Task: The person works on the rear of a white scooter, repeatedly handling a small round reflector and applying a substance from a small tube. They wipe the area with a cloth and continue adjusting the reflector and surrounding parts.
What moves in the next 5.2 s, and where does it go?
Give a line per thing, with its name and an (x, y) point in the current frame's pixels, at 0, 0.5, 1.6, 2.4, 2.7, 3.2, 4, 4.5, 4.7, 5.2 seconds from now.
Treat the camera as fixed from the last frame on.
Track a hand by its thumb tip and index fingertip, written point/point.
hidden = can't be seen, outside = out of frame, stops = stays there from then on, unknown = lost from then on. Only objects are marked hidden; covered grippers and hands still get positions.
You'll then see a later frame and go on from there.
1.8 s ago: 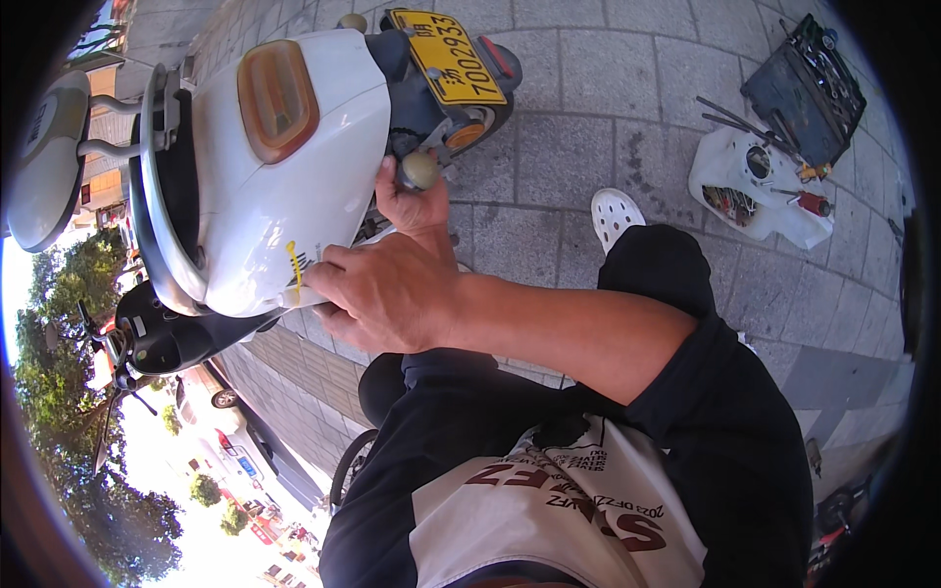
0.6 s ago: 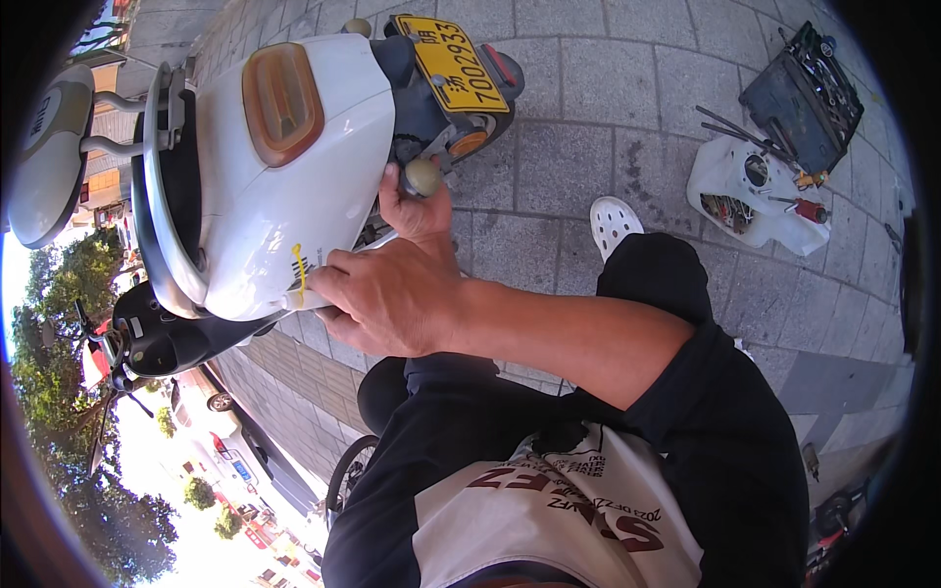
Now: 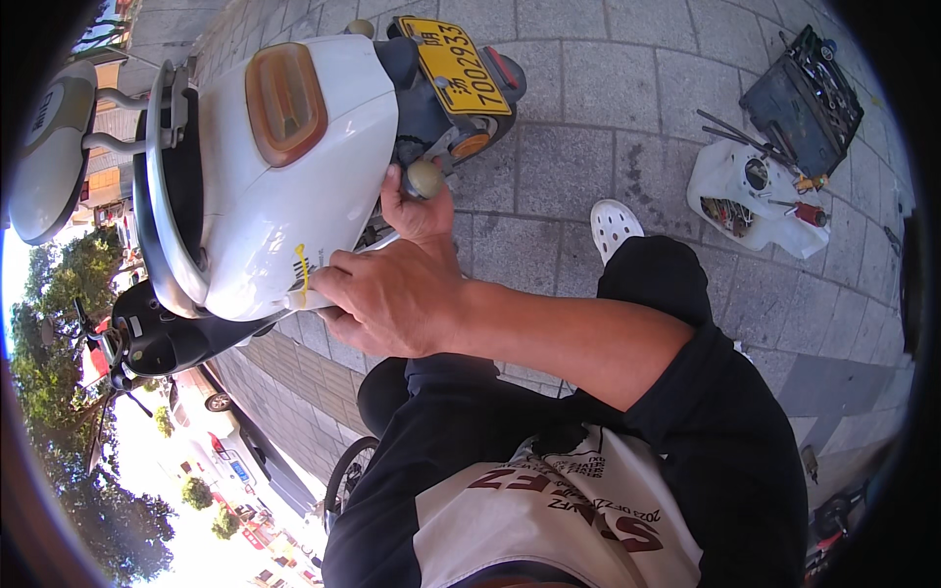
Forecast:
small white glue bottle with yellow tethered cap: (307, 298) (308, 298) (350, 297) (363, 290) (365, 289) (366, 290) (363, 288) (431, 236) (493, 214) (495, 176)
round black and amber turn signal lamp: (423, 179) (423, 179) (417, 183) (408, 192) (407, 192) (407, 193) (428, 176) stops
left hand: (389, 168)/(387, 151) (387, 172)/(388, 145) (436, 161)/(426, 157) (451, 144)/(440, 138) (453, 144)/(440, 137) (453, 145)/(440, 137) (473, 147)/(463, 137) (579, 289)/(577, 271) (519, 309)/(516, 285) (454, 325)/(443, 295)
right hand: (330, 320)/(339, 291) (333, 319)/(339, 290) (360, 314)/(343, 288) (375, 310)/(359, 284) (378, 310)/(362, 283) (379, 309)/(362, 284) (374, 307)/(360, 282) (435, 252)/(438, 239) (495, 228)/(506, 224) (496, 189)/(514, 188)

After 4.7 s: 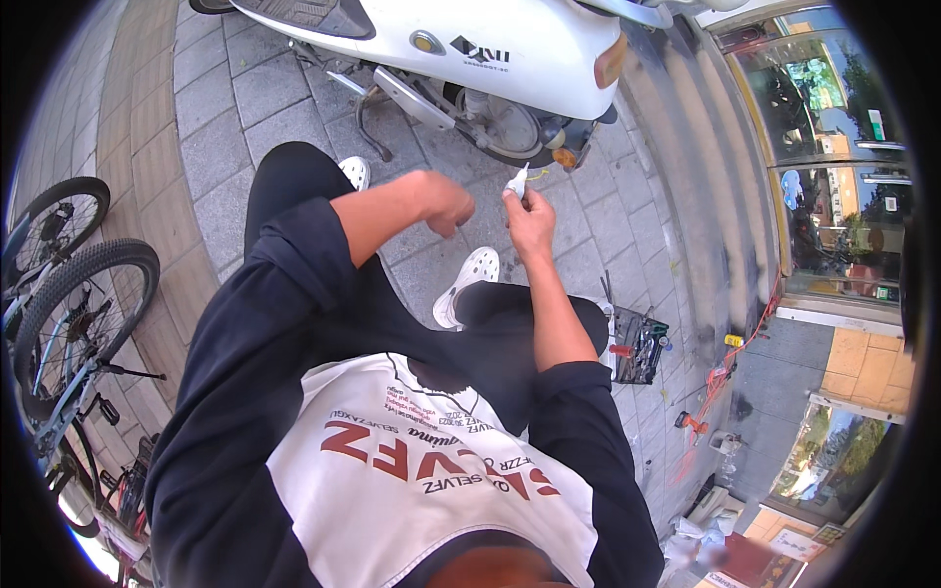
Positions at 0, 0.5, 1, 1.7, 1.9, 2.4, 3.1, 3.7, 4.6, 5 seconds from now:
small white glue bottle with yellow tethered cap: (516, 185) (532, 177) (534, 156) (535, 144) stops
left hand: (446, 237)/(452, 224) (435, 192)/(443, 171) (436, 173)/(447, 151) stops
right hand: (509, 190)/(508, 196) (525, 180)/(525, 191) (531, 154)/(529, 166) (531, 141)/(533, 149) (532, 138)/(532, 146) (533, 137)/(531, 144) (533, 135)/(532, 144) (533, 134)/(531, 143) (530, 138)/(528, 150) (528, 140)/(528, 152)

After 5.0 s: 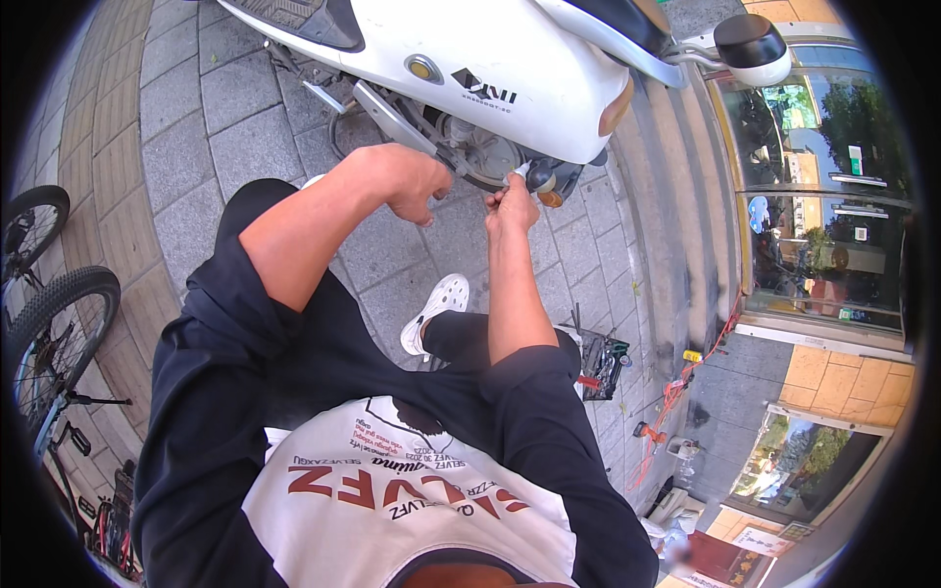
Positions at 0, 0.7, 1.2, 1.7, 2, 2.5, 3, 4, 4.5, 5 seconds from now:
small white glue bottle with yellow tethered cap: (516, 176) (517, 175) (530, 195) (601, 226) (620, 219) (634, 228) (618, 217) (556, 231) (526, 235) (508, 235)
left hand: (423, 224)/(433, 193) (423, 224)/(434, 192) (423, 224)/(428, 193) (456, 166)/(449, 145) (627, 92)/(642, 56) (666, 71)/(688, 24) (673, 63)/(693, 13) (679, 19)/outside outside (690, 1)/outside
right hand: (511, 172)/(510, 184) (508, 173)/(508, 184) (523, 204)/(518, 216) (594, 230)/(584, 227) (613, 223)/(601, 223) (632, 237)/(617, 225) (615, 224)/(601, 214) (553, 242)/(541, 231) (523, 248)/(522, 234) (505, 248)/(506, 235)

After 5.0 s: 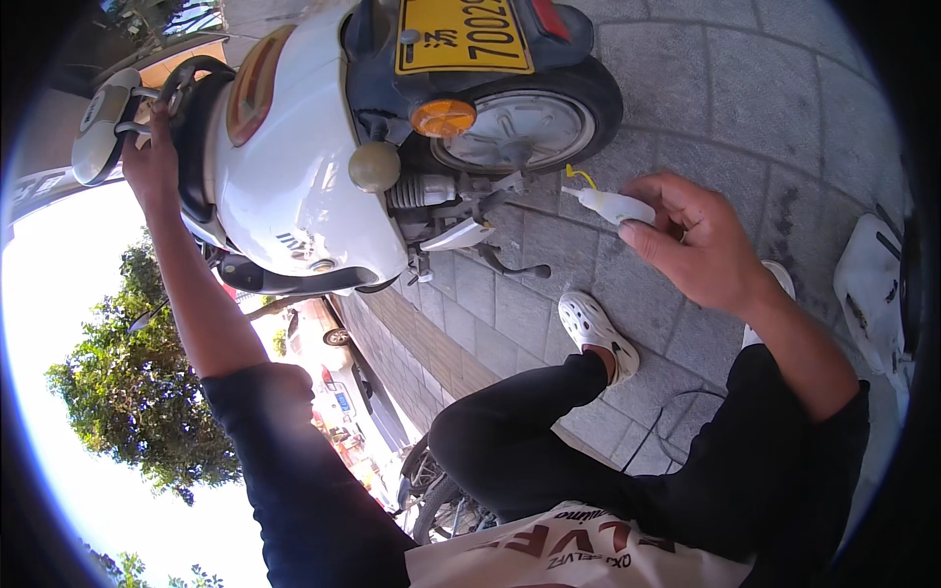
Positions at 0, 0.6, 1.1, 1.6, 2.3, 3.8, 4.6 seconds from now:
small white glue bottle with yellow tethered cap: (615, 207) (611, 191) (471, 69) (423, 38) (392, 83) (397, 74) (403, 76)
left hand: (162, 102)/(136, 134) (162, 108)/(135, 143) (173, 95)/(150, 115) (177, 86)/(157, 106) (193, 65)/(166, 81) (195, 72)/(191, 88) (195, 73)/(191, 85)
right hand: (628, 234)/(619, 205) (625, 211)/(615, 182) (497, 94)/(485, 62) (452, 63)/(442, 41) (405, 88)/(404, 67) (392, 85)/(414, 64) (396, 86)/(420, 67)

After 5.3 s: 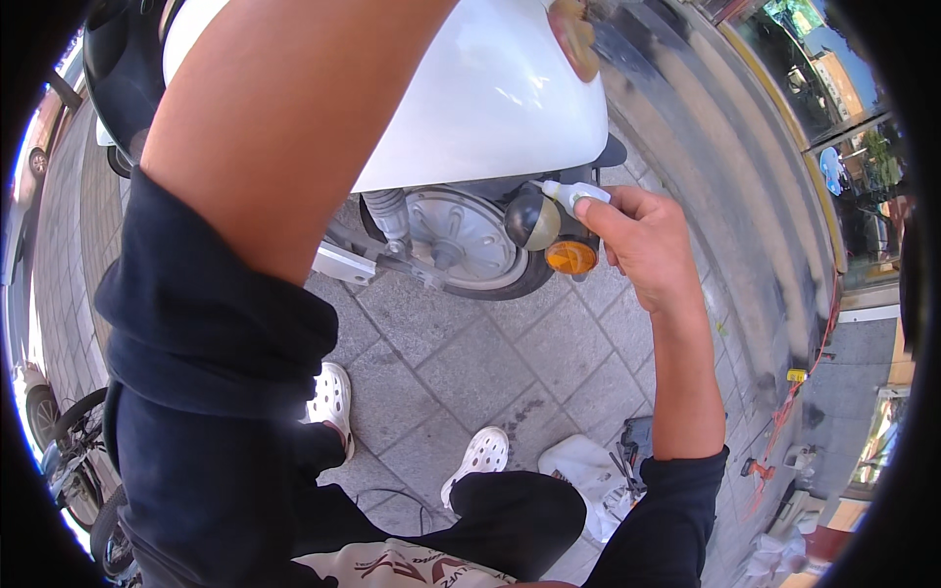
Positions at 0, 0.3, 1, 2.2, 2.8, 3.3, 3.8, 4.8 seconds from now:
small white glue bottle with yellow tethered cap: (576, 197) (575, 192) (634, 274) (557, 377) (550, 406) (548, 414) (557, 413) hidden
round black and amber turn signal lamp: (532, 220) (532, 220) (532, 220) (532, 220) (532, 220) (532, 220) (532, 220) (539, 342)
right hand: (582, 204)/(583, 213) (582, 193)/(584, 211) (632, 289)/(624, 268) (548, 380)/(558, 374) (541, 409)/(549, 406) (541, 414)/(550, 411) (493, 405)/(499, 400) (498, 322)/(501, 328)

